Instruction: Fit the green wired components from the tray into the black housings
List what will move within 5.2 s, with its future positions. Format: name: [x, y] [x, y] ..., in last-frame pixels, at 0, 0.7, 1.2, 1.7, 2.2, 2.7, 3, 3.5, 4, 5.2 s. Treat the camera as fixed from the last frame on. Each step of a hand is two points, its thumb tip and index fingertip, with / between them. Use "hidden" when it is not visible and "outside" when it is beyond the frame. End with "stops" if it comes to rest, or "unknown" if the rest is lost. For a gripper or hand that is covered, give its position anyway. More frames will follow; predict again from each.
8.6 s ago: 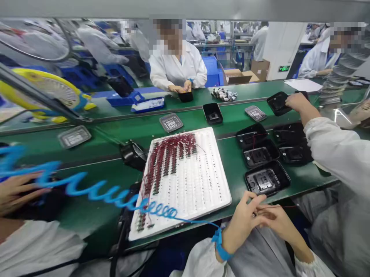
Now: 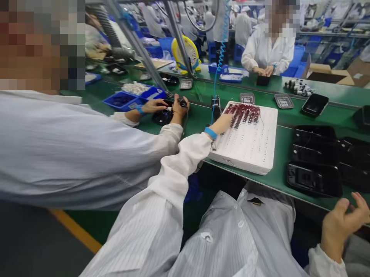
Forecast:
black plastic housing: [314, 179] [314, 179] [314, 179] [314, 179] [314, 179] [314, 179] [314, 179] [311, 176] [312, 176] [308, 174]
green component with red wire: hidden hidden [219, 129] [221, 124] [292, 203] [298, 188] [293, 185] [290, 175] [293, 176] [287, 175]
left hand: [233, 122]/[232, 121] [221, 130]/[223, 129] [218, 130]/[219, 130] [217, 126]/[223, 121] unknown
right hand: [339, 199]/[349, 191] [335, 197]/[334, 192] [328, 189]/[325, 185] [313, 183]/[307, 178] outside [296, 185]/[293, 192] [297, 184]/[295, 188] [294, 172]/[294, 176] [293, 168]/[295, 169] [313, 191]/[311, 192]

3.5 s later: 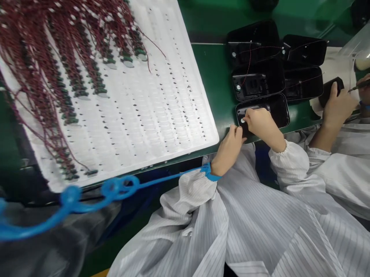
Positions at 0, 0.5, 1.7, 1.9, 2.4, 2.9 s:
black plastic housing: [263, 114] [264, 114] [259, 112] [260, 114] [266, 118] [278, 118]
green component with red wire: [243, 121] [247, 122] [238, 123] [237, 122] [243, 124] [254, 123]
left hand: [244, 138]/[241, 131] [251, 137]/[242, 121] [248, 137]/[240, 123] [245, 138]/[240, 118] [247, 140]/[245, 122] [259, 137]/[259, 120]
right hand: [246, 117]/[246, 119] [244, 113]/[245, 112] [267, 130]/[264, 130] [265, 131]/[264, 130] [270, 134]/[271, 134] [284, 132]/[284, 133]

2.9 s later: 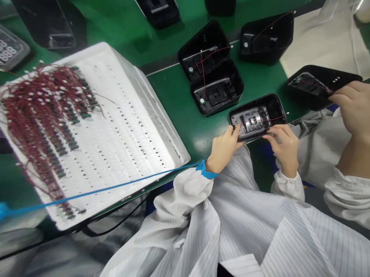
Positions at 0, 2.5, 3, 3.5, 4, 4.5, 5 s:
black plastic housing: [257, 118] [276, 77] stops
black plastic housing: hidden [100, 3] [86, 4] outside [229, 169] [254, 147] [268, 119]
black plastic housing: hidden [40, 20] outside outside [212, 121] [200, 123] [209, 131]
green component with red wire: [237, 128] hidden [256, 86] stops
left hand: [242, 143]/[239, 124] [72, 6]/[74, 21] [81, 9]/[64, 4] outside [222, 151]/[222, 145] [219, 147]/[213, 143] [211, 150]/[217, 151]

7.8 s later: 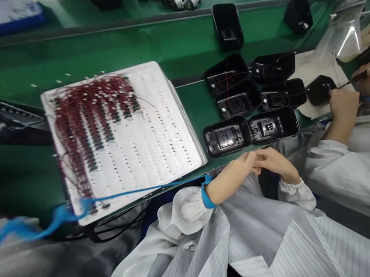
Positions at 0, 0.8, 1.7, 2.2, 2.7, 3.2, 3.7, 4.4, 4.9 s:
green component with red wire: [256, 160] [267, 136] [254, 132] [254, 130] [256, 132] [255, 138] stops
green component with red wire: hidden hidden hidden hidden hidden hidden [109, 133] [80, 174] [232, 172]
left hand: [251, 168]/[253, 166] [266, 153]/[265, 140] [249, 159]/[261, 148] [248, 158]/[260, 147] [248, 161]/[262, 151] [75, 188]/[86, 165] [110, 138]/[112, 135] [59, 172]/[73, 182] unknown
right hand: [247, 166]/[250, 167] [270, 132]/[269, 135] [259, 125]/[257, 131] [262, 131]/[256, 128] [262, 133]/[256, 129] [266, 127]/[258, 124] [208, 137]/[198, 140] [213, 158]/[200, 159] [218, 175]/[228, 180]

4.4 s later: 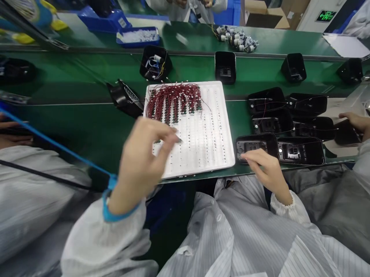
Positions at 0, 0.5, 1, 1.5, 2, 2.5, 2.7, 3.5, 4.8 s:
green component with red wire: [178, 140] [256, 180] [253, 175] [249, 163] [250, 153] [243, 150] [243, 150] hidden hidden
right hand: [249, 160]/[238, 158] [245, 177]/[249, 187] [254, 176]/[253, 178] [255, 167]/[248, 163] [250, 155]/[245, 152] [245, 148]/[245, 154] [246, 147]/[245, 152] [249, 146]/[244, 152] [238, 93]/[235, 96]

